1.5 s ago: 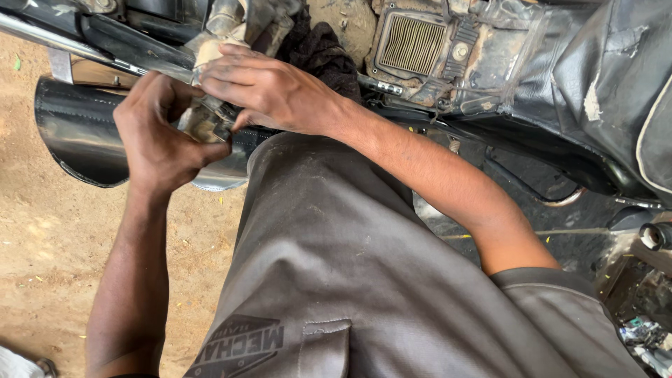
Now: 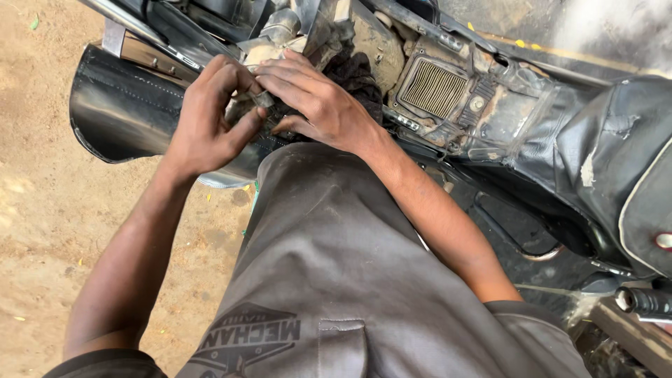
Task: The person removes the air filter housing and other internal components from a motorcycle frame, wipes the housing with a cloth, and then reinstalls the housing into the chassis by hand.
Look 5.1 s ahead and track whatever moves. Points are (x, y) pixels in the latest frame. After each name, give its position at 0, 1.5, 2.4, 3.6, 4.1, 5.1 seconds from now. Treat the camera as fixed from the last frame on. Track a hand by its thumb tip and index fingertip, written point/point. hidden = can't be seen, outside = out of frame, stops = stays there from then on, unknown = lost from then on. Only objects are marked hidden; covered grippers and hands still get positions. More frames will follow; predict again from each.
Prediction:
dusty black plastic air filter housing cover: (286, 50) (281, 51) (297, 52) (335, 49) (402, 42) (410, 46)
left hand: (265, 111)/(246, 90) (312, 109)/(248, 84) (256, 93)/(243, 81) (304, 79)/(305, 70) (392, 66)/(382, 56) (347, 97)/(346, 90)
right hand: (278, 132)/(261, 76) (284, 104)/(267, 67) (264, 120)/(257, 81) (382, 87)/(371, 62) (476, 135)/(467, 130) (415, 107)/(399, 115)

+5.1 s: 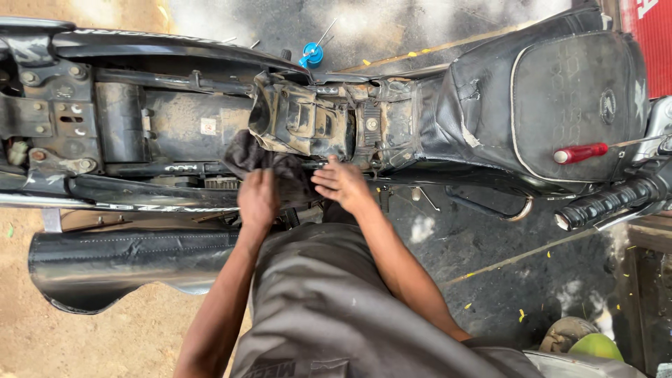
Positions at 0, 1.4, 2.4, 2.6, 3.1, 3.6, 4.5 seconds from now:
dusty black plastic air filter housing cover: (301, 118) (314, 126) (310, 126) (309, 127) (317, 132) (312, 130) (323, 119)
dark grey cloth: (269, 168) (254, 187) stops
left hand: (273, 178)/(270, 173) (273, 146)/(275, 132) (288, 145)/(279, 142) (283, 150)/(281, 151) (291, 162)/(287, 158) (290, 146)/(280, 140) (314, 134)/(313, 142)
right hand: (331, 157)/(324, 168) (323, 150)/(322, 150) (317, 124)/(333, 127) (325, 124)/(332, 127) (332, 130)/(337, 131) (336, 128)/(337, 127) (330, 124)/(335, 126)

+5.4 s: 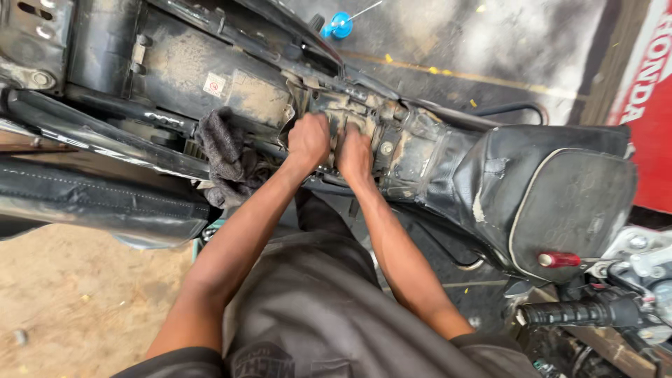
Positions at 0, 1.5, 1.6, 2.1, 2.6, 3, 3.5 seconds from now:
dusty black plastic air filter housing cover: (331, 122) (337, 121) (340, 127) (330, 127) (317, 147) (308, 159) (313, 151)
left hand: (320, 128)/(319, 130) (320, 131)/(319, 139) (319, 122)/(318, 132) (292, 130)/(277, 117) (279, 141)/(276, 136) (277, 154)/(279, 149) (281, 156)/(281, 149)
right hand: (343, 133)/(345, 138) (351, 82)/(350, 99) (351, 84)/(348, 100) (353, 71)/(363, 95) (316, 146)/(311, 135) (322, 138)/(316, 135) (323, 136)/(317, 127)

